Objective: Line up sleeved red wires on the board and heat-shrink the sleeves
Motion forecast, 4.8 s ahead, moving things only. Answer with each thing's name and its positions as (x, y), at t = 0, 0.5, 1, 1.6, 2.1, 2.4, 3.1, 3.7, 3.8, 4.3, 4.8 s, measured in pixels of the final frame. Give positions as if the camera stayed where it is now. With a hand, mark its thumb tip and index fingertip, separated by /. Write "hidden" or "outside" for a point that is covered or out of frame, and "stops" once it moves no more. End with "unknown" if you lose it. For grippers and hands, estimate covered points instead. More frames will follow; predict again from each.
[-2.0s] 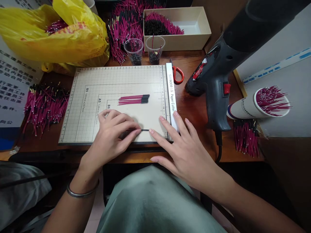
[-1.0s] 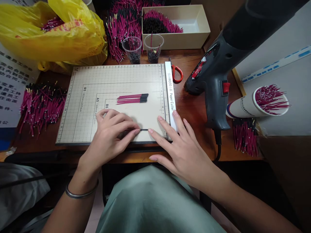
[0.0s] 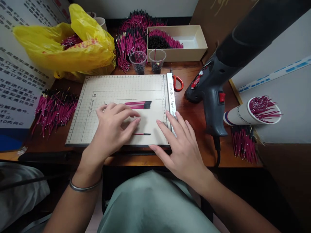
left hand: (139, 118)/(138, 120) (142, 107)/(142, 110) (143, 107)/(142, 110) (143, 105)/(141, 110) (140, 123)/(137, 127) (142, 125)/(139, 129) (145, 125)/(141, 130) (144, 130)/(140, 133) (142, 132)/(140, 135) stops
right hand: (152, 144)/(157, 121) (150, 138)/(156, 119) (151, 137)/(156, 119) (150, 138)/(156, 119) (147, 145)/(150, 127) (147, 145)/(151, 127) (147, 147)/(151, 129) (147, 147)/(154, 132) (147, 147)/(154, 132) (146, 150)/(152, 135) (146, 151)/(152, 136)

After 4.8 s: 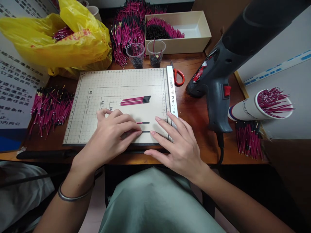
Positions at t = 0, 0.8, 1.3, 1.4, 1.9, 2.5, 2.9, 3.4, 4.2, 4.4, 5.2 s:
red wire with black sleeve: (142, 131) (143, 131) (143, 132) (143, 132) (135, 131) stops
red wire with black sleeve: (138, 123) (138, 123) (138, 123) (138, 123) (143, 123) (145, 124) (136, 125) stops
left hand: (139, 129)/(140, 133) (140, 129)/(141, 132) (140, 130)/(140, 132) (141, 130)/(140, 132) (141, 126)/(140, 127) (143, 123)/(141, 127) (134, 95)/(132, 99) outside/(118, 50) (142, 102)/(141, 104) (142, 101)/(141, 104) (143, 110)/(141, 111)
right hand: (146, 150)/(152, 134) (146, 150)/(152, 134) (147, 149)/(152, 134) (146, 150)/(152, 134) (147, 143)/(154, 125) (147, 143)/(153, 126) (157, 126)/(157, 107) (160, 118)/(154, 102) (159, 123)/(154, 109) (159, 124)/(154, 109) (158, 129)/(155, 115)

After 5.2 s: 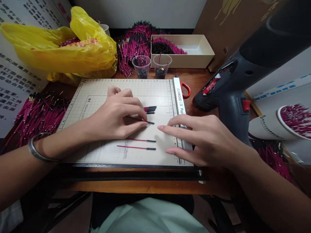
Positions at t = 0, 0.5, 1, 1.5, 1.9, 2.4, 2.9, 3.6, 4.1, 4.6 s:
red wire with black sleeve: (145, 122) (149, 128) (149, 128) (149, 131) (147, 131) (148, 131) (148, 132) (139, 131) stops
left hand: (148, 122)/(145, 124) (148, 125)/(146, 129) (150, 125)/(146, 129) (149, 129)/(146, 131) (148, 132)/(144, 133) (148, 129)/(144, 133) (148, 131)/(144, 134) (147, 115)/(144, 118) (148, 113)/(145, 119) (147, 119)/(143, 123)
right hand: (167, 148)/(161, 128) (167, 173)/(159, 136) (164, 177)/(159, 135) (165, 176)/(164, 138) (163, 178)/(162, 139) (163, 178)/(159, 138) (165, 178)/(163, 140) (168, 160)/(163, 129) (167, 152)/(161, 122) (165, 164)/(160, 129)

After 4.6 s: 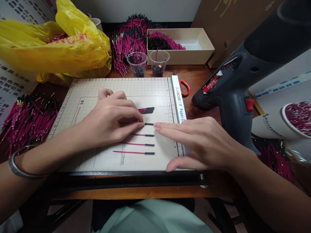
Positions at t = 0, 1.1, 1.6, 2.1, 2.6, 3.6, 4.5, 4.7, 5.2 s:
red wire with black sleeve: (145, 124) (146, 124) (137, 123) stops
left hand: (144, 122)/(140, 126) (145, 122)/(142, 127) (144, 112)/(139, 116) (145, 112)/(142, 117) (145, 114)/(143, 118) (145, 114)/(143, 118) (147, 106)/(143, 111) (149, 100)/(139, 107) (147, 108)/(143, 113)
right hand: (165, 171)/(158, 132) (164, 175)/(158, 132) (166, 145)/(160, 122) (171, 141)/(172, 135) (168, 146)/(165, 135) (168, 145)/(160, 128) (174, 140)/(173, 136) (168, 127)/(175, 127) (170, 143)/(173, 137)

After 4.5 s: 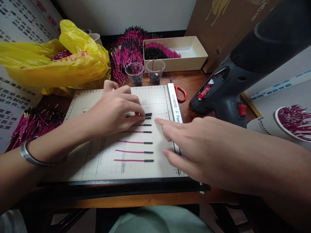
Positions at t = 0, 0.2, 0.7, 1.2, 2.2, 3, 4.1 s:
red wire with black sleeve: (144, 118) (145, 112) (145, 119) (145, 120) (144, 120) (145, 120) (136, 120)
left hand: (144, 115)/(141, 119) (146, 109)/(138, 115) (144, 117)/(141, 121) (143, 120)/(140, 122) (144, 119)/(140, 123) (145, 120)/(141, 123) (145, 102)/(142, 106)
right hand: (170, 148)/(171, 142) (165, 135)/(172, 134) (168, 150)/(170, 144) (167, 150)/(172, 145) (166, 149)/(166, 139) (177, 143)/(164, 138) (163, 133)/(166, 126)

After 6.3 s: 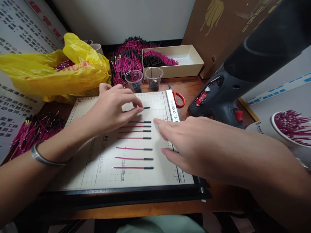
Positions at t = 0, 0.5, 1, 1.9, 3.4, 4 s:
red wire with black sleeve: (143, 108) (145, 116) (145, 117) stops
left hand: (143, 110)/(139, 112) (146, 115)/(141, 118) (145, 116)/(141, 119) (145, 114)/(142, 119) (145, 117)/(140, 120) (143, 117)/(138, 120)
right hand: (165, 145)/(166, 139) (163, 134)/(155, 119) (164, 138)/(162, 134) stops

